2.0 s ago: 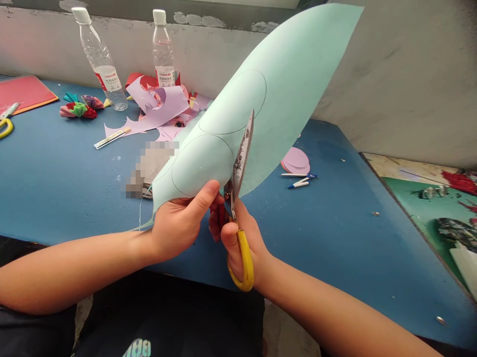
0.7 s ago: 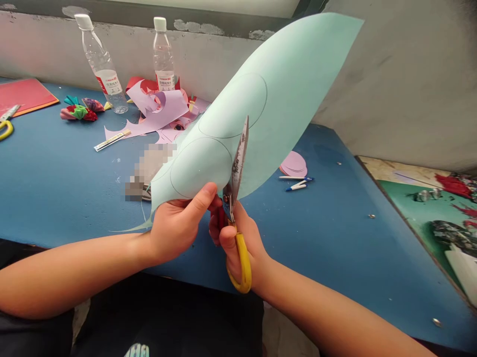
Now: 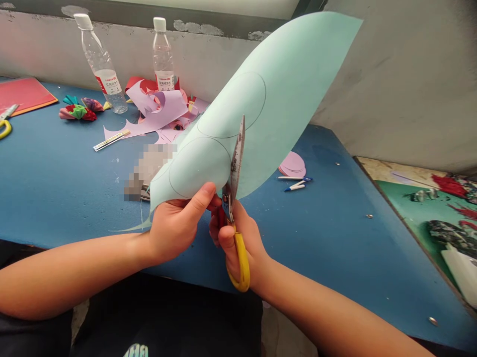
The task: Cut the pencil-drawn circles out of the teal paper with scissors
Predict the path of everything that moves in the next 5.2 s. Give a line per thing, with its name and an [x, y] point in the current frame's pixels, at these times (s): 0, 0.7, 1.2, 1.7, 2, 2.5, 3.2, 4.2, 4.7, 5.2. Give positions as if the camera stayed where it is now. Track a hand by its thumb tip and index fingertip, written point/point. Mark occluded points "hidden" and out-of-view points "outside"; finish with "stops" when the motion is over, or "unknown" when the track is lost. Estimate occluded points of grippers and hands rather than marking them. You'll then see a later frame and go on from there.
teal paper with drawn circles: [250, 111] [252, 111] [249, 118] [209, 146] [217, 150] [226, 132] [228, 131] [224, 133] [220, 136] [217, 134]
left hand: [216, 181]/[213, 201] [212, 176]/[210, 191] [208, 183]/[204, 190] [200, 163]/[193, 184] [207, 168]/[194, 189] [204, 186]/[205, 180] [206, 198]/[214, 185] [204, 197]/[215, 188] [195, 193]/[183, 170] [198, 188]/[198, 171]
right hand: [219, 227]/[210, 216] [225, 229]/[212, 222] [222, 233]/[217, 227] [238, 225]/[210, 234] [242, 223]/[215, 233] [236, 237]/[218, 232] [234, 243]/[214, 222] [232, 247]/[216, 224] [232, 246]/[216, 227] [230, 247]/[220, 237]

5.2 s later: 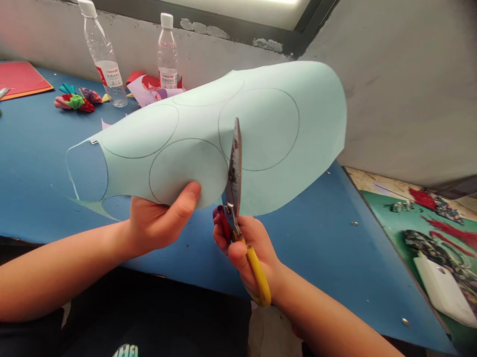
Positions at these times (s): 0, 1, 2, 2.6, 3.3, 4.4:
teal paper with drawn circles: [224, 135] [220, 139] [217, 137] [217, 142] [212, 140] [206, 141]
left hand: [201, 187]/[201, 171] [201, 191]/[194, 179] [213, 197]/[200, 176] [218, 201]/[205, 178] [199, 188]/[199, 179] [188, 179]/[197, 174]
right hand: [230, 247]/[217, 237] [229, 248]/[222, 242] [230, 250]/[216, 233] [230, 250]/[214, 229] [226, 250]/[223, 249] [224, 249]/[220, 242]

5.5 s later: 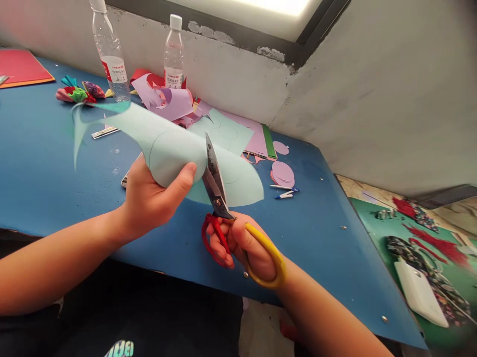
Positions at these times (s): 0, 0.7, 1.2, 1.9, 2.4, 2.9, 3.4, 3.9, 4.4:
teal paper with drawn circles: [190, 154] [198, 156] [220, 149] [230, 146] [228, 146] [228, 146] [230, 146] [228, 145] [226, 145]
scissors with red and yellow handles: [221, 206] [221, 212] [228, 217] stops
left hand: [203, 168]/[192, 173] [211, 188]/[197, 177] [215, 211]/[207, 208] [226, 221]/[200, 216] [228, 212]/[209, 215] [228, 207]/[209, 213] [232, 215]/[198, 215] [229, 211]/[201, 215] [224, 205]/[194, 210]
right hand: [236, 216]/[208, 236] [226, 230]/[222, 240] [229, 250]/[206, 229] [236, 244]/[207, 226] [233, 239]/[209, 226] [232, 243]/[212, 229] [234, 243]/[210, 229] [233, 248]/[214, 233] [233, 247]/[217, 235]

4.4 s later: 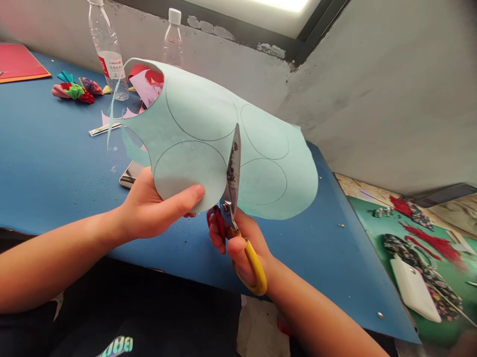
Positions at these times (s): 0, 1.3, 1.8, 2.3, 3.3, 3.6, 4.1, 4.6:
teal paper with drawn circles: [225, 141] [224, 145] [222, 144] [221, 144] [239, 149] [239, 148] [238, 144] [236, 144]
left hand: [224, 203]/[193, 208] [215, 180]/[190, 200] [219, 188]/[192, 195] [211, 186]/[184, 200] [209, 182]/[181, 204] [201, 173]/[183, 200] [203, 177]/[182, 199] [204, 179]/[179, 200]

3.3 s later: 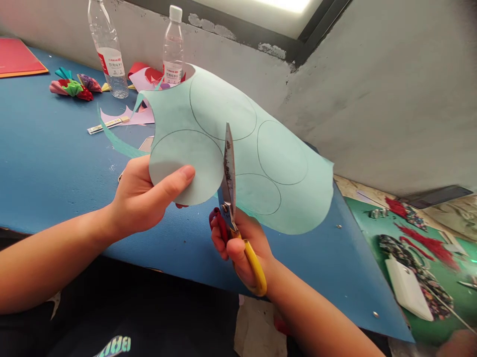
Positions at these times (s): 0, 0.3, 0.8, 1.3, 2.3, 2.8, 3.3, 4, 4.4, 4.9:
teal paper with drawn circles: [240, 149] [240, 149] [239, 144] [238, 144] [236, 147] [237, 143] [235, 147] [231, 148] stops
left hand: [210, 182]/[181, 204] [202, 173]/[183, 200] [204, 177]/[182, 199] [205, 179]/[179, 200] [200, 168]/[181, 194] [202, 174]/[182, 192] [200, 165]/[175, 191] [195, 155]/[174, 182] [193, 151]/[170, 179] [198, 157]/[175, 181]

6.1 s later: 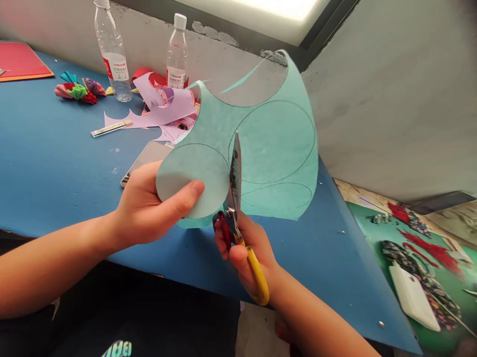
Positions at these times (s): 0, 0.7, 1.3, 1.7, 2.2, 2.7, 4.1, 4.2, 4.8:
teal paper with drawn circles: [250, 159] [252, 163] [254, 164] [255, 165] [255, 165] [257, 168] [252, 171] stops
left hand: [228, 204]/[180, 212] [222, 195]/[178, 210] [217, 193]/[179, 206] [217, 192]/[182, 202] [212, 188]/[182, 202] [211, 187]/[181, 202] [223, 203]/[179, 201] [221, 205]/[179, 203] [221, 198]/[177, 203]
right hand: [233, 252]/[217, 236] [234, 253]/[219, 237] [233, 255]/[221, 240] stops

